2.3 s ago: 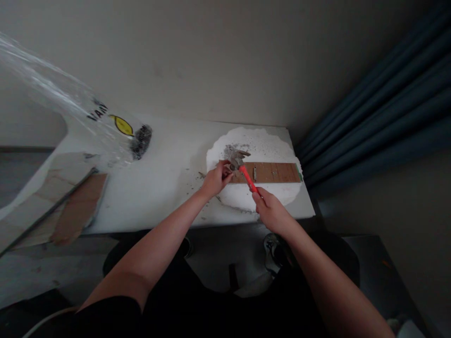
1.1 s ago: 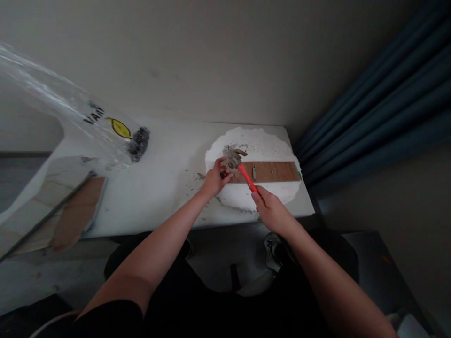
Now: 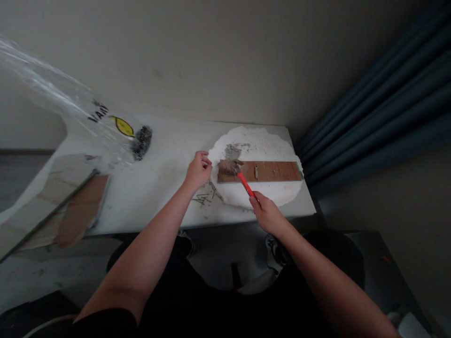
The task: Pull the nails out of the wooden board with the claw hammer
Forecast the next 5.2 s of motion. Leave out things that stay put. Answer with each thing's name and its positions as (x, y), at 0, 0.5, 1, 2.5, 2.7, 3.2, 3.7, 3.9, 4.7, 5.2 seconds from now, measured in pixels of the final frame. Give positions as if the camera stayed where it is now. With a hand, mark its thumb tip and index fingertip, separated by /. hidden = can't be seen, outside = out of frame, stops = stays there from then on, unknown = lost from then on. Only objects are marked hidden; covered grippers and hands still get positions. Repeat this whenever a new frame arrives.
claw hammer with red and black handle: (248, 188) (249, 187) (263, 182) (258, 183) (259, 183) (259, 185) (258, 184) (261, 180) (254, 182) (255, 181)
left hand: (210, 167)/(209, 155) (203, 192)/(203, 191) (205, 197)/(205, 195) (228, 169)/(229, 165) (233, 172)/(235, 166) (235, 172)/(237, 167) (235, 172)/(238, 169) (236, 172)/(236, 165) stops
right hand: (251, 197)/(248, 202) (252, 196)/(250, 201) (264, 190)/(260, 195) (260, 192)/(259, 197) (261, 192)/(259, 197) (261, 194)/(259, 198) (261, 193)/(259, 197) (263, 189)/(259, 193) (256, 190)/(253, 195) (256, 191)/(254, 197)

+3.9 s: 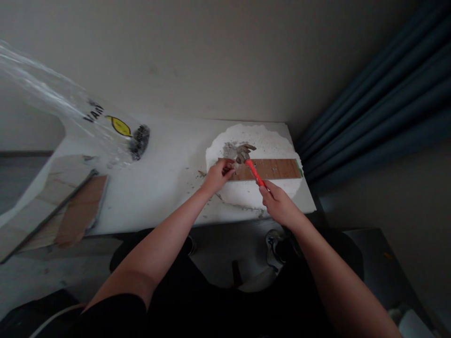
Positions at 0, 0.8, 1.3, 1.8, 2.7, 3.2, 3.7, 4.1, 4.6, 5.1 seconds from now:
claw hammer with red and black handle: (258, 178) (252, 181) (253, 179) (250, 183) (247, 186) (253, 185) (264, 173) (263, 178) stops
small metal nail: hidden hidden hidden hidden hidden hidden (225, 164) (234, 161) (234, 167) (235, 168)
left hand: (234, 171)/(233, 163) (234, 173)/(230, 161) (233, 174)/(230, 161) (217, 166)/(218, 155) (192, 198)/(193, 195) (190, 202)/(193, 194) (225, 167)/(224, 165) (232, 163)/(234, 161) (235, 170)/(234, 169) (235, 171)/(234, 170)
right hand: (260, 187)/(257, 192) (254, 189)/(251, 193) (253, 189)/(252, 195) (251, 193)/(250, 198) (249, 195)/(248, 200) (255, 192)/(252, 197) (266, 181)/(263, 187) (264, 184)/(261, 190) (260, 185)/(257, 189) (261, 186)/(257, 190)

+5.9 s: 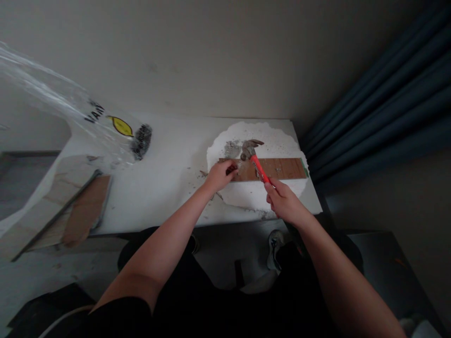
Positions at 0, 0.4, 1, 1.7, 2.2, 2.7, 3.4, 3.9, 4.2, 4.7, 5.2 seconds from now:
claw hammer with red and black handle: (264, 176) (261, 175) (261, 178) (261, 176) (260, 177) (256, 179) (261, 177) (261, 178) (260, 178) (256, 181) (257, 183)
left hand: (237, 172)/(236, 170) (237, 173)/(236, 163) (237, 172)/(232, 160) (238, 171)/(232, 160) (237, 172)/(234, 161) (236, 173)/(233, 159) (236, 173)/(234, 159) (236, 174)/(234, 160) (236, 174)/(234, 160) (236, 175)/(233, 159) (224, 170)/(229, 160)
right hand: (264, 184)/(263, 191) (261, 185)/(257, 191) (263, 187)/(259, 192) (264, 187)/(260, 192) (262, 187)/(259, 192) (260, 188)/(256, 194) (262, 188)/(257, 193) (263, 187)/(257, 192) (261, 188)/(255, 192) (260, 191)/(254, 194) (260, 193)/(256, 196)

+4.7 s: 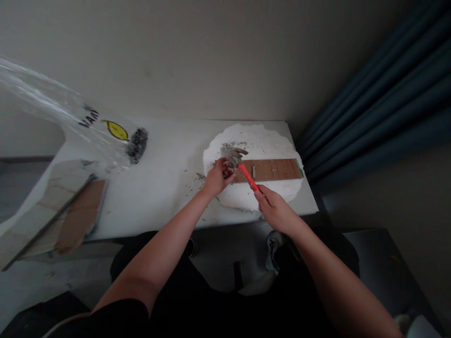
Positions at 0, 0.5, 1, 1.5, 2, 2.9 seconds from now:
claw hammer with red and black handle: (252, 182) (253, 184) (253, 184) (261, 179) (279, 171) (285, 180)
left hand: (233, 176)/(229, 160) (221, 171)/(225, 162) (219, 171)/(224, 162) (219, 171)/(226, 166) (209, 175)/(213, 166) (197, 183)/(191, 172)
right hand: (255, 191)/(251, 195) (256, 193)/(253, 197) (255, 196)/(252, 200) (263, 187)/(258, 189) (280, 181)/(283, 171) (296, 208)/(298, 195)

